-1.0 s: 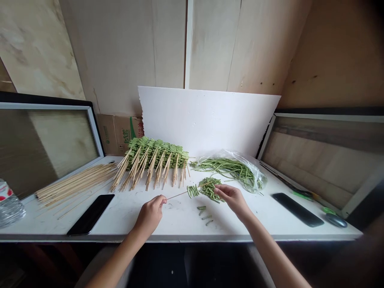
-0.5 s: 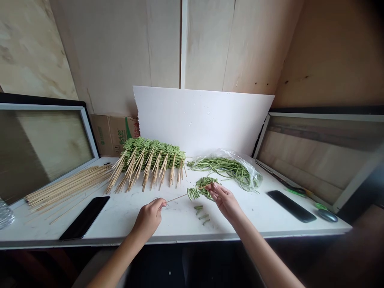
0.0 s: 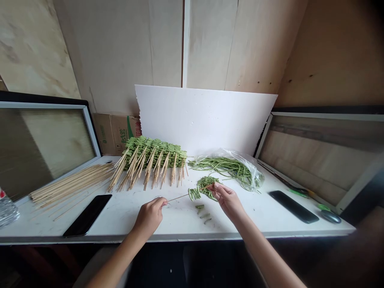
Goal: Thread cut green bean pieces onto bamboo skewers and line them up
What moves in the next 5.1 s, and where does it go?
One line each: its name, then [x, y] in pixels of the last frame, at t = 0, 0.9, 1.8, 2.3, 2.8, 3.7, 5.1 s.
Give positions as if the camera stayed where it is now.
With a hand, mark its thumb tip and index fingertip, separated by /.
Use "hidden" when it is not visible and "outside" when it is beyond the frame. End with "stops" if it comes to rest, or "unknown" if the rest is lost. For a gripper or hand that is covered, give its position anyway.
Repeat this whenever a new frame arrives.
cut green bean piece: [209, 187] [210, 187] [207, 189] [205, 190] [202, 192] [195, 186] hidden
cut green bean piece: [205, 216] [205, 216] [205, 216] [205, 216] [205, 216] [204, 216] [212, 187]
right hand: [216, 184]/[212, 184] [216, 184]/[213, 184] [212, 187]/[209, 186] [212, 188]/[209, 188] [209, 191]/[206, 191] [204, 215]/[204, 216] [218, 183]/[213, 185]

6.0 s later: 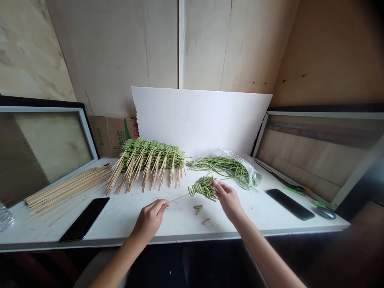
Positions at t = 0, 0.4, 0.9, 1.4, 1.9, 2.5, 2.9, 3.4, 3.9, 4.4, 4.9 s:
cut green bean piece: [214, 185] [211, 186] [202, 190] [194, 182] hidden hidden hidden hidden hidden hidden hidden
cut green bean piece: [206, 221] [206, 221] [206, 221] [205, 220] [203, 205] [211, 186] [210, 187] [209, 188] [210, 187] [207, 188] [203, 190]
right hand: [215, 183]/[211, 183] [212, 185]/[208, 185] [203, 191]/[201, 193] [206, 220]/[204, 216] [204, 204]/[202, 206] [215, 183]/[211, 185] [215, 182]/[210, 186] [214, 183]/[211, 185] [214, 184]/[211, 185] [210, 185]/[209, 186] [208, 187]/[205, 187]

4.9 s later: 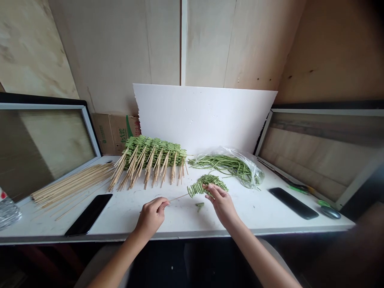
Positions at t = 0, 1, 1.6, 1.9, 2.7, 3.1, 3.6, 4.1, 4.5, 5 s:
cut green bean piece: [199, 204] [199, 204] [212, 187] [208, 187] [208, 186] [207, 187] [205, 188] [204, 190] [203, 186] hidden
right hand: [211, 185]/[207, 185] [202, 201]/[198, 201] [211, 184]/[209, 186] [216, 181]/[211, 184] [215, 183]/[210, 185] [213, 184]/[208, 186] [212, 185]/[208, 186] [208, 188]/[205, 189] [205, 188]/[203, 188] [200, 204]/[197, 206]

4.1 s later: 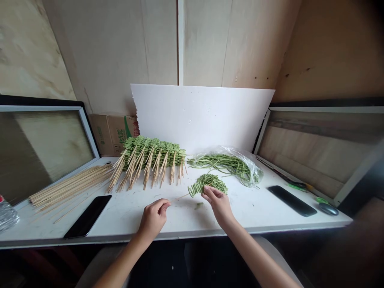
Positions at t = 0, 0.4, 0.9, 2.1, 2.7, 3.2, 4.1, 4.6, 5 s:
bamboo skewer with bean pieces: [185, 195] [182, 193] [180, 191] [184, 194] [185, 194] [186, 195] [185, 197] [186, 198] [179, 188]
cut green bean piece: [197, 206] [197, 206] [197, 206] [211, 183] [209, 183] [209, 183] [207, 185] [206, 189] hidden
right hand: [207, 187]/[204, 188] [204, 188]/[202, 187] [199, 203]/[196, 206] [217, 180]/[212, 180] [216, 180]/[211, 180] [215, 180]/[211, 182] [213, 184]/[209, 184] [210, 187]/[208, 189] [204, 189]/[199, 189]

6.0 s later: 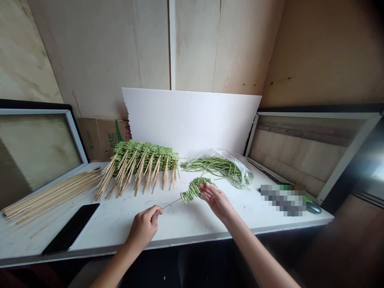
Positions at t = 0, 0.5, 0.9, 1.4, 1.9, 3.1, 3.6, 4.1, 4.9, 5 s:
bamboo skewer with bean pieces: [178, 199] [178, 200] [177, 201] [177, 201] [177, 202] [160, 208] [155, 207] [146, 205] [121, 207] [121, 207]
long whole green bean: hidden hidden hidden hidden hidden [219, 178] [215, 153] [220, 127] [188, 122] [172, 139]
left hand: [158, 210]/[161, 214] [158, 210]/[162, 214] [157, 210]/[162, 214] [155, 212]/[162, 214] [154, 213]/[161, 214] [138, 210]/[136, 217] [137, 208]/[134, 215] [131, 208]/[129, 213] [159, 185]/[151, 167] [167, 184]/[161, 169]
right hand: [208, 184]/[203, 184] [207, 184]/[203, 184] [206, 184]/[204, 186] [205, 186]/[203, 187] [201, 190]/[200, 190] [216, 173]/[217, 170] [217, 150]/[218, 149] [226, 126]/[224, 127] [192, 118]/[192, 120] [179, 131]/[179, 132]

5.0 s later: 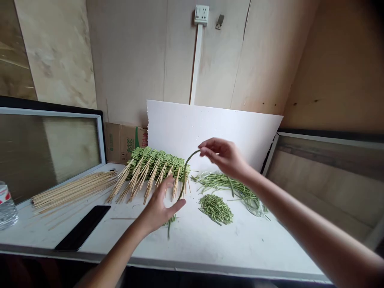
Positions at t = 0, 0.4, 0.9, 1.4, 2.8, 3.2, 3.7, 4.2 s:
long whole green bean: [193, 154] [179, 197] [172, 249] [129, 249] [127, 252] [127, 252] [122, 252] [124, 252]
left hand: [181, 198]/[175, 182] [143, 184]/[151, 183] [155, 228]/[164, 202] [189, 214]/[191, 218] [188, 224]/[193, 231] [191, 226]/[193, 239] [179, 207]/[185, 206] [183, 211]/[182, 207]
right hand: [202, 148]/[200, 148] [210, 201]/[208, 203] [197, 217]/[193, 219] [192, 225]/[188, 214] [192, 231]/[190, 233] [193, 230]/[191, 235] [217, 198]/[218, 198] unknown

